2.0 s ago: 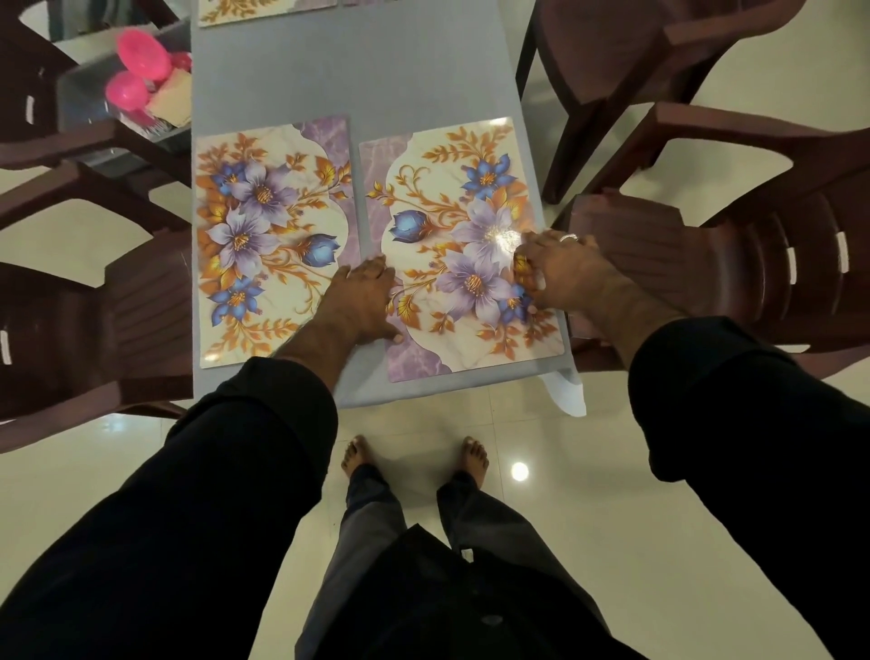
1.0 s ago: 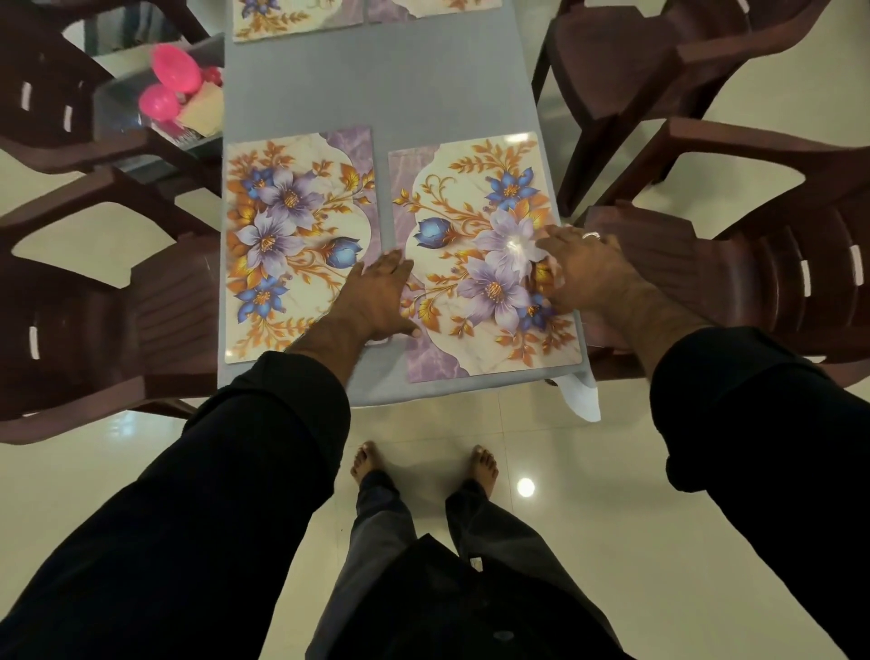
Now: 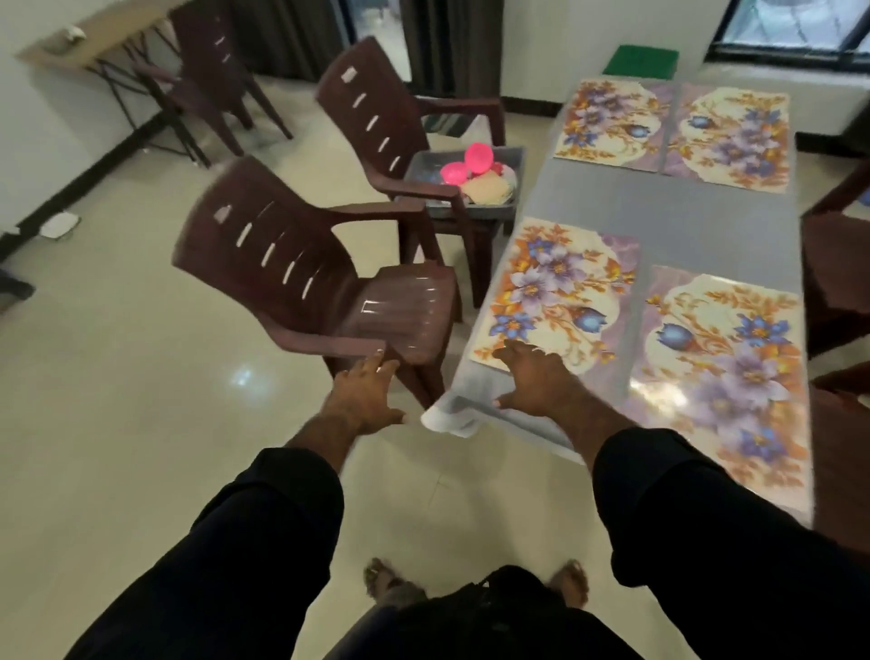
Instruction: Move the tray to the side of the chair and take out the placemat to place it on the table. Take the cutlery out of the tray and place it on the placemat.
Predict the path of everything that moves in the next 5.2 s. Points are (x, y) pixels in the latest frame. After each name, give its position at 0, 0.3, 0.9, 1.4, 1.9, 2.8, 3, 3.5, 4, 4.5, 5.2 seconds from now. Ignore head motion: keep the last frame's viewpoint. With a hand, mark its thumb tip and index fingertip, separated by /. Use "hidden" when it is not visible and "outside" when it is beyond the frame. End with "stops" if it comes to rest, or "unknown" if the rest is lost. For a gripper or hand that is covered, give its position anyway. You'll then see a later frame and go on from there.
left hand: (410, 419)/(396, 358) (288, 427)/(272, 374) (157, 369)/(137, 339) (74, 314)/(56, 294) (80, 229)/(80, 207) (202, 104)/(211, 90) (227, 77)/(240, 65) (314, 34)/(327, 22) (406, 6)/outside outside (651, 6)/(682, 6)
right hand: (493, 404)/(497, 349) (348, 424)/(357, 371) (202, 359)/(203, 324) (114, 293)/(117, 274) (129, 226)/(148, 209) (227, 107)/(244, 100) (248, 81)/(267, 75) (330, 42)/(348, 38) (420, 16)/(438, 15) (504, 14)/(521, 18) (633, 30)/(649, 39)

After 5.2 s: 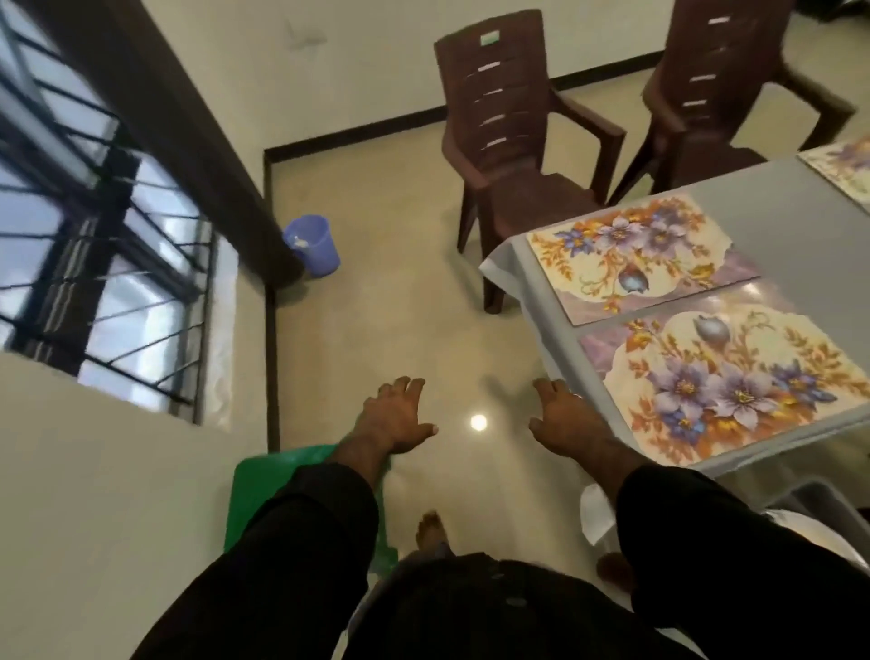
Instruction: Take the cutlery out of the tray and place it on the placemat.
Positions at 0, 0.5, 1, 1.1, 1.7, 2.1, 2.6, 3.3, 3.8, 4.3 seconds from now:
floral placemat: (639, 254) (639, 254) (639, 254) (628, 250) (651, 250) (660, 247) (658, 246) (650, 249) stops
left hand: (437, 426)/(419, 376) (509, 280)/(516, 247) (550, 230)/(575, 216) (550, 230)/(581, 219) (572, 233)/(608, 217) (577, 228)/(613, 214) (576, 229)/(611, 215) (566, 234)/(601, 219) (579, 215)/(613, 192) (615, 250)/(659, 232)
right hand: (529, 419)/(537, 384) (576, 303)/(595, 290) (592, 274)/(627, 272) (590, 271)/(629, 274) (610, 261)/(653, 269) (622, 266)/(666, 271) (619, 265)/(666, 269) (610, 269)/(657, 272) (620, 264)/(666, 267) (651, 340)/(714, 348)

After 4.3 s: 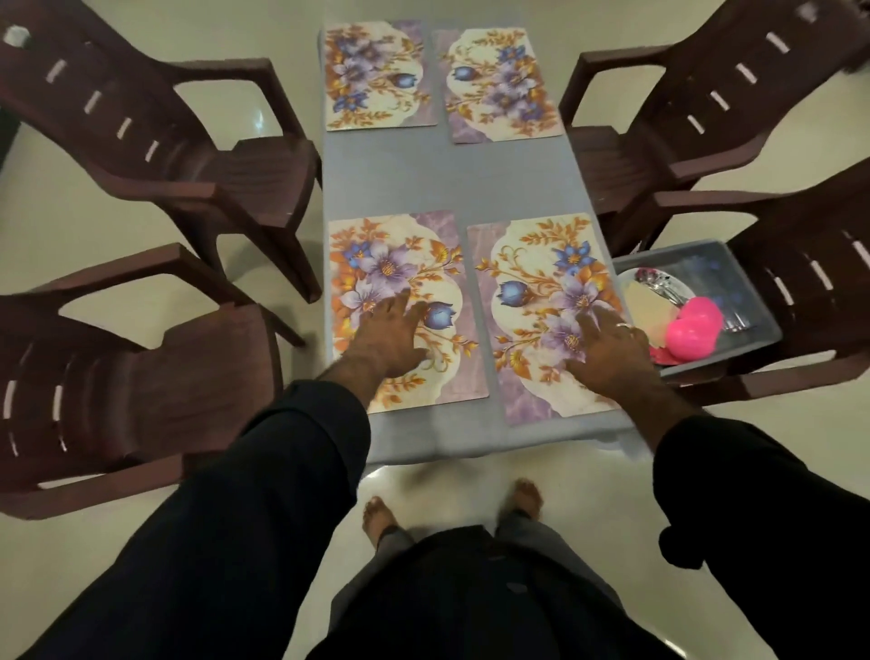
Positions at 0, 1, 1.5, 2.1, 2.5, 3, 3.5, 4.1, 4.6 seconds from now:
left hand: (429, 352)/(420, 298) (532, 390)/(510, 339) (531, 395)/(508, 342) (531, 396)/(510, 345) (526, 358)/(502, 308) (552, 372)/(535, 323) (641, 322)/(630, 289) (726, 308)/(694, 292) (688, 315)/(662, 310)
right hand: (561, 366)/(581, 317) (631, 371)/(626, 325) (629, 378)/(625, 333) (629, 380)/(625, 332) (638, 352)/(636, 303) (656, 384)/(663, 336) (749, 348)/(756, 311) (787, 313)/(774, 292) (736, 308)/(729, 294)

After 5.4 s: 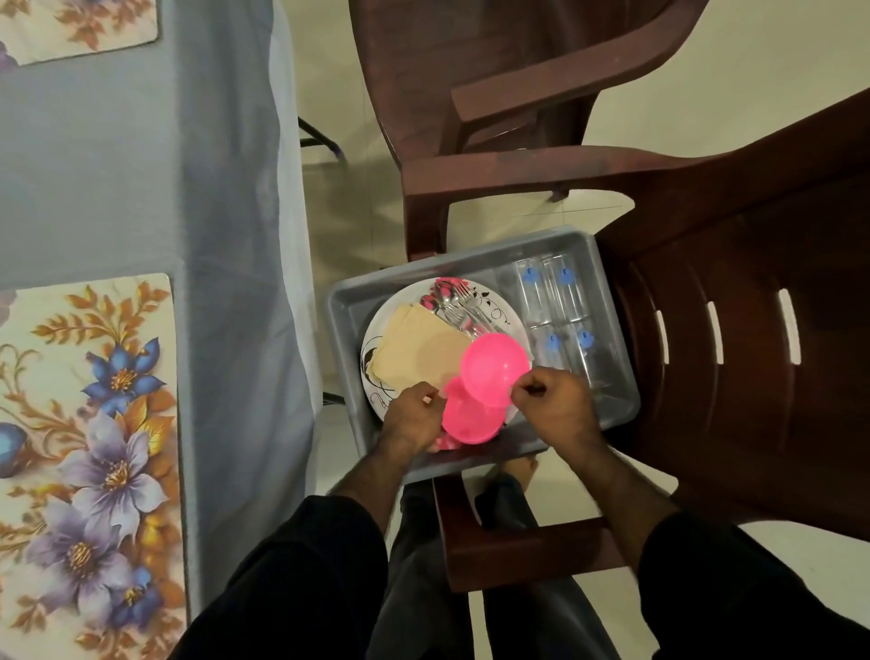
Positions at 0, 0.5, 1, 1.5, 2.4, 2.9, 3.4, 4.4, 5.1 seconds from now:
pink plastic bowl: (472, 412) (487, 421) (570, 382) (603, 372) stops
pink plastic bowl: (495, 369) (490, 416) (572, 380) (607, 370) stops
stack of beige napkins: (419, 350) (419, 350) (419, 350) (419, 350) (425, 352) (423, 353) (438, 356) (568, 286) (577, 288)
left hand: (446, 394)/(444, 402) (458, 401)/(455, 419) (538, 361)/(535, 362) (579, 360)/(564, 349) (450, 366)/(449, 386) (407, 365)/(396, 361) (414, 363)/(392, 342) (528, 304)/(523, 292) (417, 375)/(414, 372)
right hand: (515, 392)/(515, 393) (496, 434)/(519, 403) (578, 409)/(604, 378) (600, 390)/(635, 383) (495, 396)/(503, 414) (446, 372)/(460, 331) (460, 355)/(465, 322) (600, 305)/(612, 292) (486, 376)/(493, 364)

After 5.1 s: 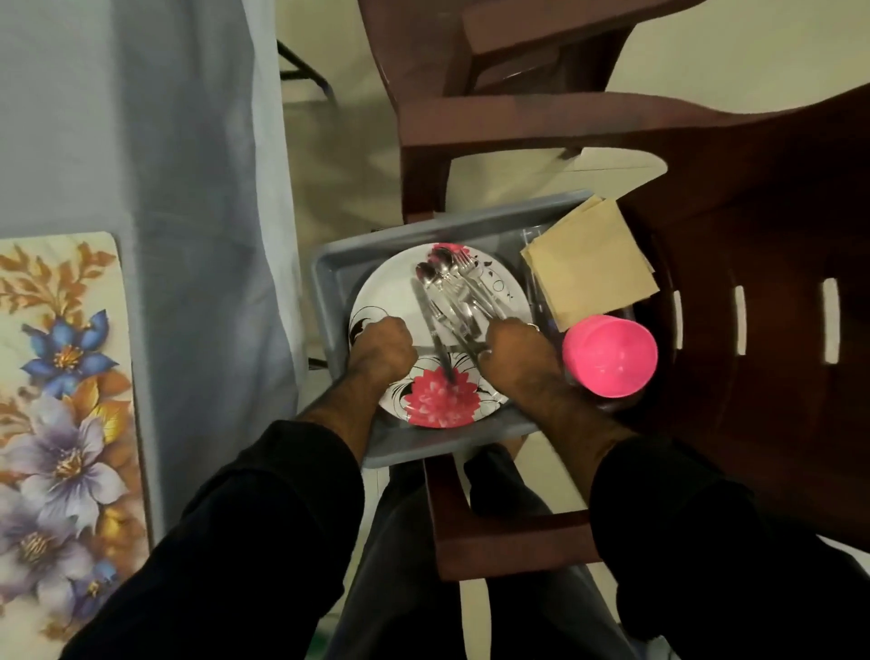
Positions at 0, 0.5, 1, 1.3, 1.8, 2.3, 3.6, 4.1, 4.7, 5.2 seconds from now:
steel table knife: (432, 331) (433, 325) (401, 306) (405, 305) (407, 306) (390, 298) (352, 372) (228, 514) outside outside
steel spoon: (455, 283) (455, 283) (455, 283) (452, 278) (455, 274) (453, 274) (501, 308) (284, 462) outside outside
steel fork: (478, 283) (478, 283) (478, 283) (478, 283) (483, 274) (469, 277) (501, 322) (333, 453) outside outside
left hand: (410, 350)/(406, 346) (440, 337)/(417, 345) (396, 328)/(385, 326) (403, 316)/(388, 315) (399, 316)/(394, 314) (384, 307)/(380, 304) (362, 400)/(357, 405) (184, 570)/(198, 607) outside outside
right hand: (485, 356)/(492, 343) (494, 377)/(499, 366) (466, 340)/(474, 334) (476, 310)/(484, 293) (489, 302)/(485, 294) (455, 284)/(464, 289) (501, 318)/(488, 325) (263, 441)/(302, 487) outside outside

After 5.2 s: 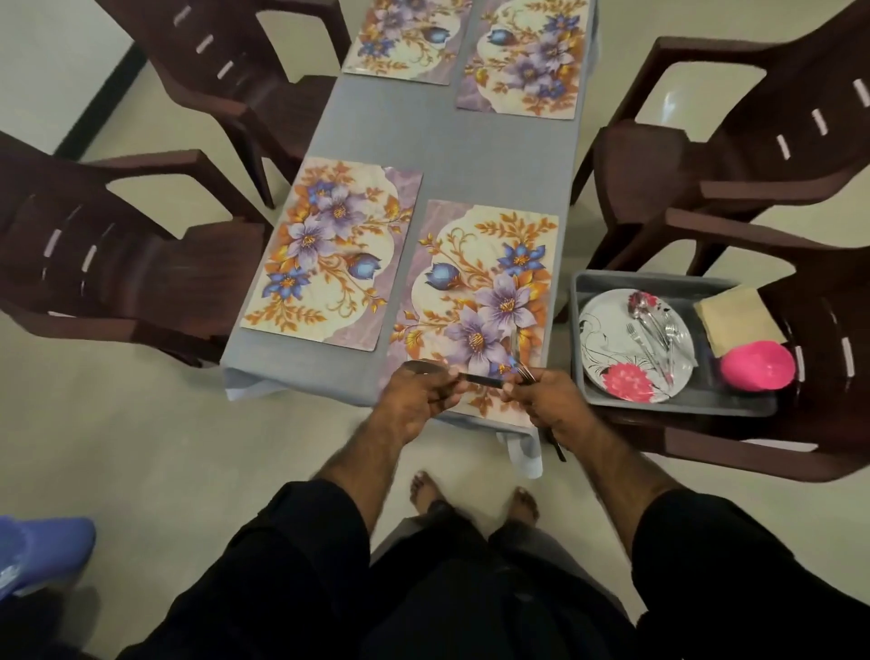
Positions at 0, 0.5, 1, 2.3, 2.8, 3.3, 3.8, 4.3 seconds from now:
steel table knife: (462, 377) (456, 404) (451, 402) (458, 404) stops
steel spoon: (536, 391) (508, 400) (511, 388) (468, 260) (486, 217) (489, 209) stops
steel fork: (546, 419) (498, 393) (506, 382) hidden hidden hidden (497, 238) (496, 232)
left hand: (454, 378)/(452, 375) (420, 393)/(417, 390) (419, 387)/(405, 386) (432, 278)/(439, 272) (460, 222)/(464, 221) (464, 212)/(458, 208) (476, 235)/(473, 235) (466, 232)/(467, 233)
right hand: (508, 396)/(507, 389) (503, 413)/(509, 415) (507, 403)/(513, 401) (518, 289)/(517, 274) (507, 240)/(512, 222) (515, 237)/(522, 211) (503, 247)/(508, 234) (516, 253)/(517, 236)

